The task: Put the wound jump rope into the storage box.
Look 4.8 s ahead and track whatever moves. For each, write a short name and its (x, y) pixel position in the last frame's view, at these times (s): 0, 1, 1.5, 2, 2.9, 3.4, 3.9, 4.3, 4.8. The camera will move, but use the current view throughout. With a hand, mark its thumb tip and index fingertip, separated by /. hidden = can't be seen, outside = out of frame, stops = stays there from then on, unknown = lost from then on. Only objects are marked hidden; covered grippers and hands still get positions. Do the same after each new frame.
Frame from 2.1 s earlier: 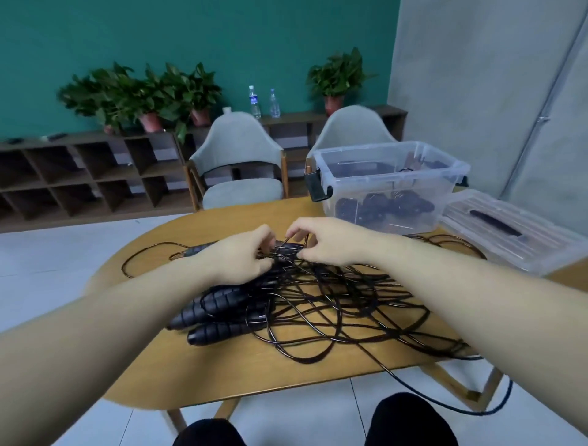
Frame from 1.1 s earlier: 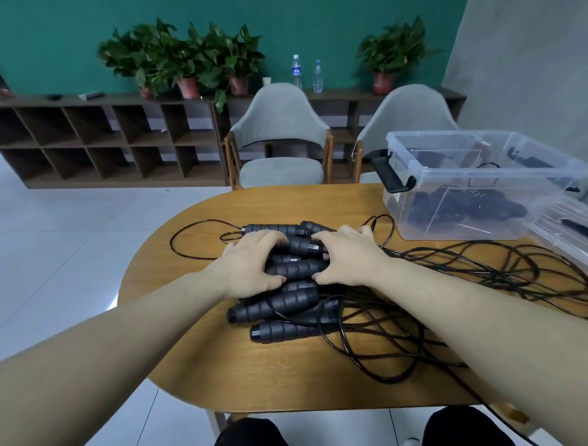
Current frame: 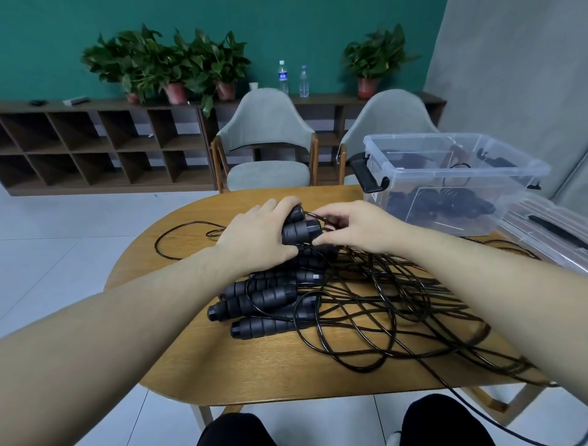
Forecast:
black jump rope with foam handles: (296, 229) (278, 265) (261, 220) (253, 219) (289, 227) (301, 218) (298, 211) (340, 231) (397, 260)
left hand: (296, 245)/(298, 198) (273, 283)/(286, 235) (277, 222)/(269, 214) (262, 225)/(262, 216) (292, 237)/(294, 205) (306, 224)/(297, 208) (309, 223)/(313, 201) (348, 249)/(357, 209) (405, 288)/(421, 221)
right hand: (313, 241)/(303, 219) (370, 255)/(367, 254) (390, 187)/(380, 184) (422, 220)/(407, 200) (438, 168)/(461, 181) (453, 182)/(485, 189) (506, 227)/(501, 221) (495, 253)/(490, 203) (409, 284)/(400, 259)

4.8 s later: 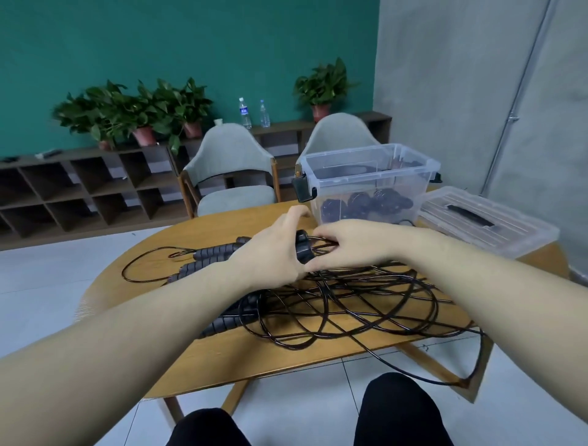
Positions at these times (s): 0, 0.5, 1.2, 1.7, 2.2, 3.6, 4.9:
black jump rope with foam handles: (301, 246) (299, 254) (280, 243) (257, 231) (307, 266) (304, 272) (288, 215)
left hand: (311, 268)/(315, 214) (316, 272)/(310, 247) (296, 211)/(298, 234) (282, 233)/(277, 233) (293, 299)/(310, 274) (293, 307)/(301, 282) (298, 241)/(290, 223)
right hand: (305, 262)/(307, 246) (314, 227)/(337, 247) (302, 215)/(303, 235) (288, 259)/(297, 270) (310, 286)/(314, 283) (310, 291)/(328, 301) (319, 239)/(326, 263)

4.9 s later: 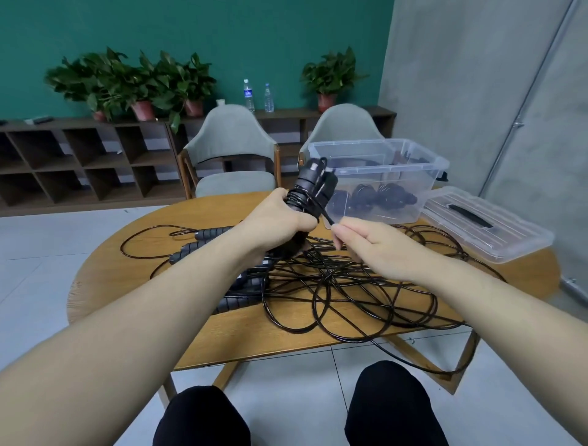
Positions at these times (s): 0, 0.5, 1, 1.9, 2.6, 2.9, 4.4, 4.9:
black jump rope with foam handles: (305, 200) (322, 258) (318, 303) (291, 222) (319, 274) (311, 307) (268, 233) (275, 286)
left hand: (313, 227)/(304, 208) (309, 289)/(316, 252) (297, 296)/(331, 270) (294, 249)/(285, 224) (311, 309)/(326, 257) (298, 333)/(326, 267) (278, 226)/(292, 243) (266, 297)/(281, 288)
right hand: (336, 226)/(340, 251) (337, 282)/(340, 286) (328, 266)/(357, 260) (306, 262)/(312, 274) (337, 281)/(341, 285) (326, 275)/(361, 268) (304, 266)/(324, 293) (304, 283)/(324, 283)

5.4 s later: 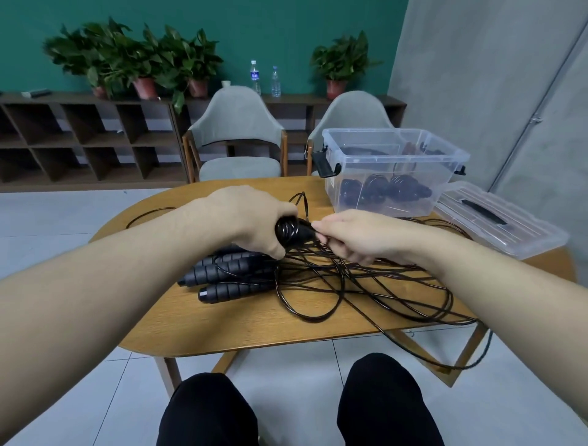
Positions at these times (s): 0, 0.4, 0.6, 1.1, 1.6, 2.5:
black jump rope with foam handles: (291, 232) (295, 208) (306, 221) (308, 237) (325, 294) (316, 299)
left hand: (288, 251)/(297, 216) (318, 217)/(299, 202) (325, 219)/(315, 209) (319, 221)/(327, 240) (330, 303)/(337, 286) (329, 307)/(346, 289)
right hand: (311, 222)/(322, 245) (323, 221)/(324, 247) (326, 228)/(327, 257) (346, 253)/(365, 278) (351, 273)/(375, 268) (355, 238)/(348, 237)

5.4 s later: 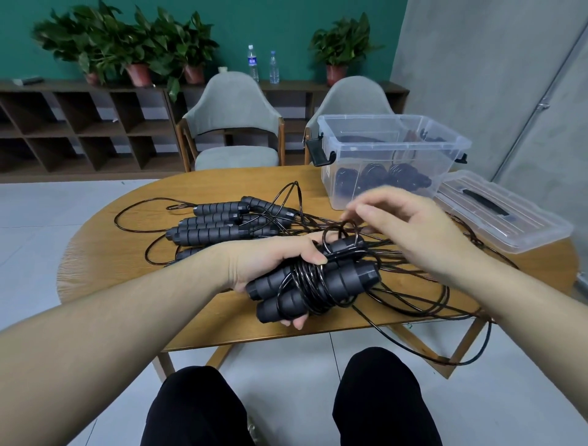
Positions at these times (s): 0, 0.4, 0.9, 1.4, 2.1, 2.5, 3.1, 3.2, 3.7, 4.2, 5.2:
black jump rope with foam handles: (314, 283) (320, 280) (318, 284) (314, 264) (317, 261) (330, 239) (332, 244) (335, 250) (340, 249) (342, 226) (402, 102)
left hand: (323, 269)/(359, 254) (335, 261)/(352, 252) (339, 271)/(367, 245) (321, 251)/(312, 239) (334, 244)/(334, 230) (347, 230)/(336, 215) (342, 226)/(340, 212) (348, 234)/(347, 222) (352, 207)/(351, 229) (350, 183)/(352, 214) (358, 111)/(363, 115)
right hand: (360, 212)/(343, 205) (360, 229)/(344, 206) (344, 266)/(326, 232) (348, 251)/(343, 234) (344, 244)/(347, 243) (351, 235)/(354, 237) (354, 248)/(374, 257) (354, 252)/(379, 262) (348, 240)/(376, 252) (359, 223)/(362, 210) (396, 87)/(399, 101)

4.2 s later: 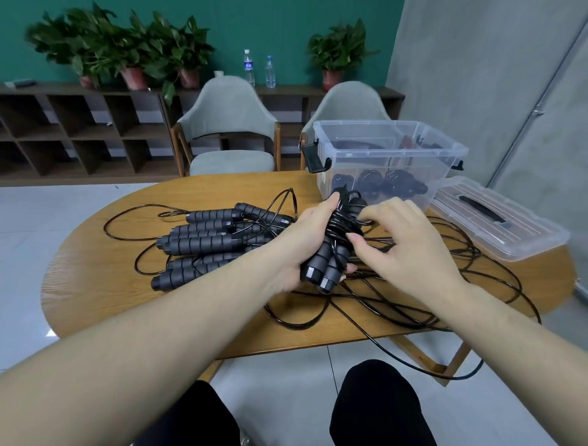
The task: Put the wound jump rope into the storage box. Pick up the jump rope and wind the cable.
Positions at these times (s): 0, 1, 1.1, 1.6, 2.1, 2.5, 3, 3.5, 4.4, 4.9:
black jump rope with foam handles: (336, 237) (397, 110) (395, 109) (356, 147) (344, 159) hidden hidden hidden hidden hidden
black jump rope with foam handles: (200, 239) (200, 239) (200, 239) (200, 239) (200, 239) (200, 239) (200, 239) (207, 237) (205, 225) (230, 211)
left hand: (345, 194)/(347, 225) (352, 119)/(358, 123) (348, 118)/(354, 123) (344, 128)/(346, 135) (335, 129)/(339, 134) (320, 152)/(321, 156) (236, 218)/(242, 209) (214, 253)/(206, 233) (210, 246)/(190, 231) (234, 232)/(229, 192)
right hand: (354, 235)/(357, 222) (391, 95)/(394, 109) (388, 95)/(392, 107) (343, 145)/(351, 149) (338, 152)/(352, 163) (328, 140)/(324, 142) (278, 201)/(267, 193) (240, 240)/(236, 232) (223, 246)/(231, 215) (250, 231)/(244, 194)

